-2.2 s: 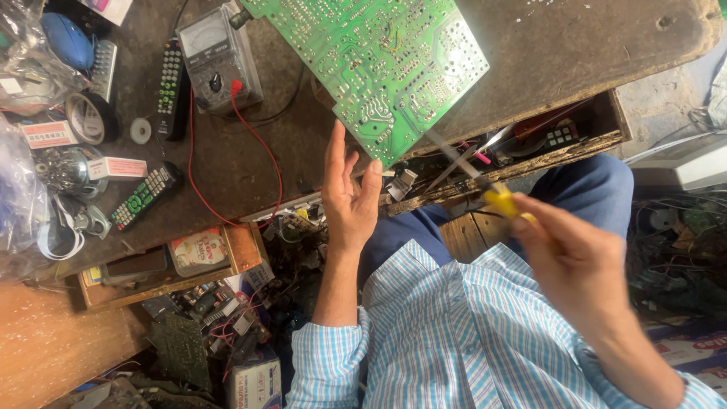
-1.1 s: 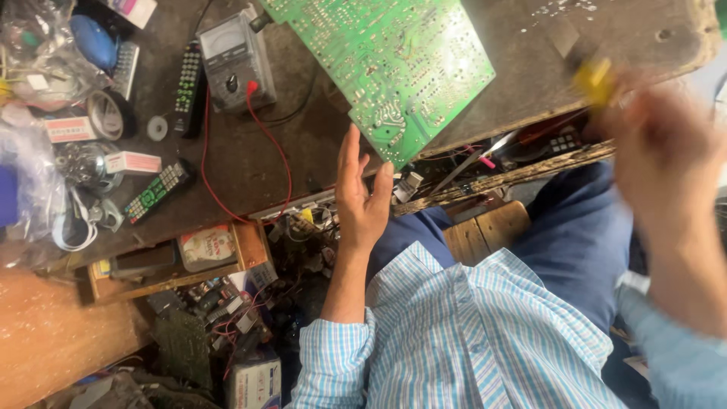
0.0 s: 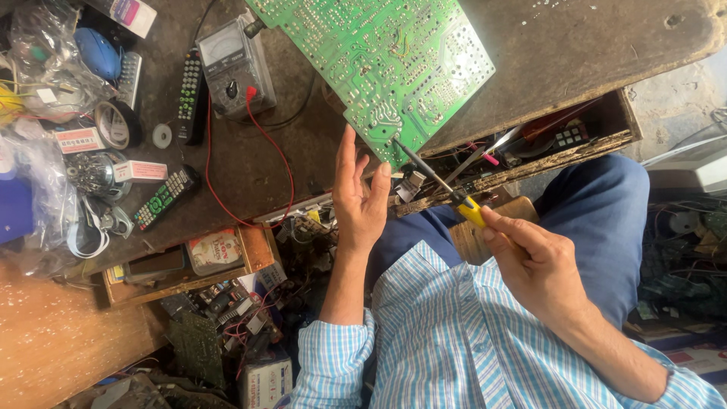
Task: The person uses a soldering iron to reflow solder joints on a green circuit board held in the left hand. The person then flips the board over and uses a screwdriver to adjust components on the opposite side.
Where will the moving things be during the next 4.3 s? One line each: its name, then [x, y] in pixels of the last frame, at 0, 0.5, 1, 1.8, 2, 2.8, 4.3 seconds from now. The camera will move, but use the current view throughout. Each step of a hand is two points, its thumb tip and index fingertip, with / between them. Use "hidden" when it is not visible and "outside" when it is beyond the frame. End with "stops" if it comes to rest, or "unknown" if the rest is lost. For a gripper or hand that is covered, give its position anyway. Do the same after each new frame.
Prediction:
yellow-handled soldering iron: [463, 202] [458, 206] [476, 204] [476, 204] [475, 203] [637, 128] [474, 208]
left hand: [384, 167]/[349, 127] [386, 168]/[350, 129] [403, 165]/[363, 128] [404, 165]/[365, 128] [403, 165]/[365, 128] [394, 175]/[356, 139] [396, 175]/[359, 139]
right hand: [490, 238]/[483, 214] [494, 232]/[479, 215] [503, 232]/[495, 212] [505, 234]/[497, 211] [504, 235]/[496, 212] [630, 172]/[632, 148] [503, 235]/[493, 214]

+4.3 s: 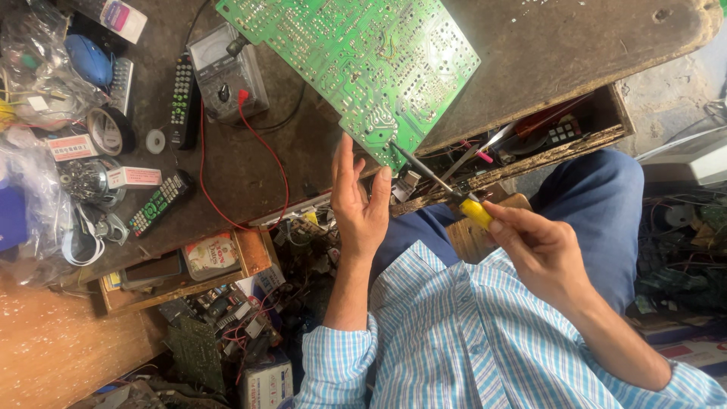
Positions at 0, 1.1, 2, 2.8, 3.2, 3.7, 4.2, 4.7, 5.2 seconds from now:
yellow-handled soldering iron: [466, 203] [464, 202] [567, 169] [524, 202] [508, 214] [512, 228] [491, 222] [472, 224] [462, 218]
green circuit board: [368, 61] [368, 62] [364, 74] [369, 87] [395, 102] [433, 107] [415, 106] [406, 111] [401, 118]
left hand: [386, 172]/[346, 136] [386, 171]/[348, 136] [383, 178]/[344, 143] [389, 189]/[351, 155] [406, 197]/[371, 166] [437, 200]/[404, 171] [422, 196]/[388, 166] [410, 196]/[379, 168] [396, 195]/[365, 167]
right hand: [495, 230]/[485, 209] [493, 233]/[488, 209] [597, 199]/[593, 174] outside [527, 243]/[529, 219] [534, 254]/[532, 228] [510, 252]/[507, 229] [496, 250]/[492, 229] [487, 243]/[483, 224]

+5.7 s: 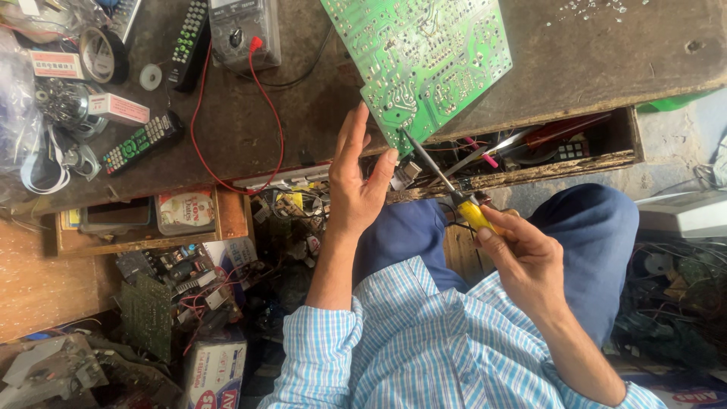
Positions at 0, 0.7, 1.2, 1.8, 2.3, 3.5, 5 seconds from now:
yellow-handled soldering iron: [462, 203] [459, 201] [460, 206] [603, 97] [469, 195] [451, 201] [445, 204]
green circuit board: [416, 45] [406, 39] [404, 42] [384, 22] [395, 36] [388, 43] [387, 46]
left hand: [392, 152]/[362, 104] [386, 149]/[354, 102] [384, 150]/[353, 103] [371, 144]/[340, 98] [380, 144]/[350, 99] [374, 151]/[342, 104] [373, 152]/[341, 106]
right hand: [484, 236]/[482, 213] [484, 237]/[482, 211] [480, 246]/[484, 218] [615, 137]/[629, 114] [492, 227]/[497, 204] [474, 236]/[475, 210] [469, 238]/[469, 215]

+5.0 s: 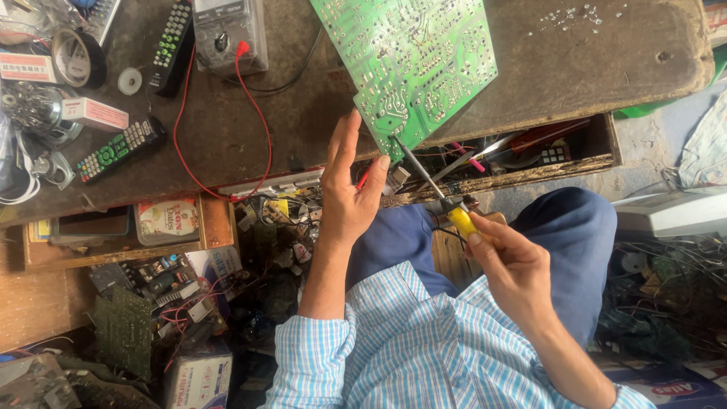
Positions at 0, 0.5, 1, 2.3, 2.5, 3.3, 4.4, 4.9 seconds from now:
yellow-handled soldering iron: [451, 209] [606, 126] hidden [467, 194] [463, 194] [471, 197] [478, 187] [495, 176]
green circuit board: [403, 53] [398, 55] [396, 28] [431, 32] [429, 31] [423, 33] hidden [433, 38]
left hand: [385, 157]/[356, 112] [381, 160]/[353, 115] [382, 145]/[355, 100] [408, 140]/[380, 92] [406, 139]/[380, 91] [402, 143]/[375, 95] unknown
right hand: [476, 242]/[475, 219] [625, 163]/[630, 146] outside [491, 224]/[489, 201] [489, 221]/[485, 201] [497, 231]/[497, 205] [501, 216]/[505, 196] [520, 205]/[518, 180]

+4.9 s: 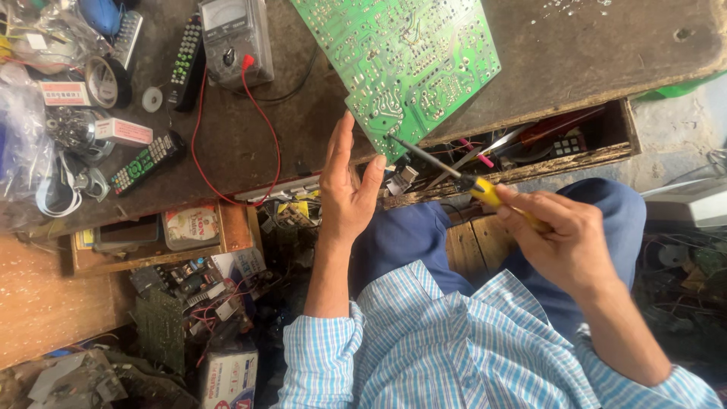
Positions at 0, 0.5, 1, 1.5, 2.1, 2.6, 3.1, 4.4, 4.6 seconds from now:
yellow-handled soldering iron: [475, 185] [481, 180] [469, 186] [466, 189] [462, 186] [465, 189] [450, 201] [618, 26] outside
green circuit board: [396, 51] [400, 48] [393, 50] [391, 49] [388, 44] [389, 48] [389, 48] [374, 41] [380, 38]
left hand: [379, 159]/[348, 114] [383, 156]/[350, 111] [377, 157]/[344, 111] [376, 157]/[343, 110] [374, 155]/[340, 108] [375, 156]/[341, 110] [376, 157]/[343, 112] [354, 154]/[325, 110] [357, 150]/[327, 105]
right hand: [502, 215]/[499, 190] [512, 217]/[505, 188] [498, 225]/[492, 197] [496, 231]/[490, 203] [490, 228]/[487, 199] [492, 227]/[490, 202] [479, 231]/[475, 209] outside outside

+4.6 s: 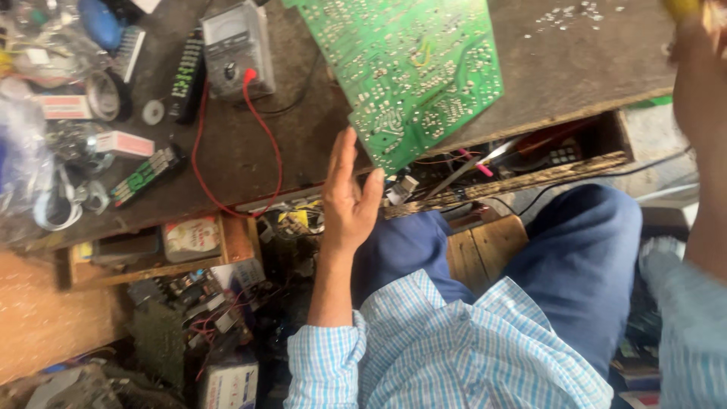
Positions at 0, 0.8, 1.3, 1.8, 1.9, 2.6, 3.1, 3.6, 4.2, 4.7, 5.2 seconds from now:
yellow-handled soldering iron: [682, 9] [469, 216] [476, 201] [502, 174] [504, 176] [477, 212] [477, 216] [464, 224] [475, 228] [560, 182] [475, 212]
green circuit board: [402, 61] [414, 63] [411, 65] [414, 73] [414, 71] [419, 69] [418, 70] [418, 72] [412, 76] [405, 81] [397, 78]
left hand: [378, 170]/[349, 127] [387, 174]/[359, 127] [384, 172]/[357, 127] [386, 182]/[359, 138] [388, 183]/[361, 139] [391, 178]/[365, 134] [391, 179]/[364, 133] [391, 179]/[365, 135] [386, 182]/[360, 138] [375, 181]/[347, 138] [366, 181]/[338, 137]
right hand: [658, 23]/outside [489, 243]/[491, 218] [503, 228]/[498, 200] [551, 194]/[531, 171] [550, 197]/[531, 170] [502, 237]/[500, 213] [498, 241]/[496, 216] [485, 252]/[486, 230] [496, 259]/[496, 234] [583, 212]/[592, 191] [504, 247]/[506, 217]

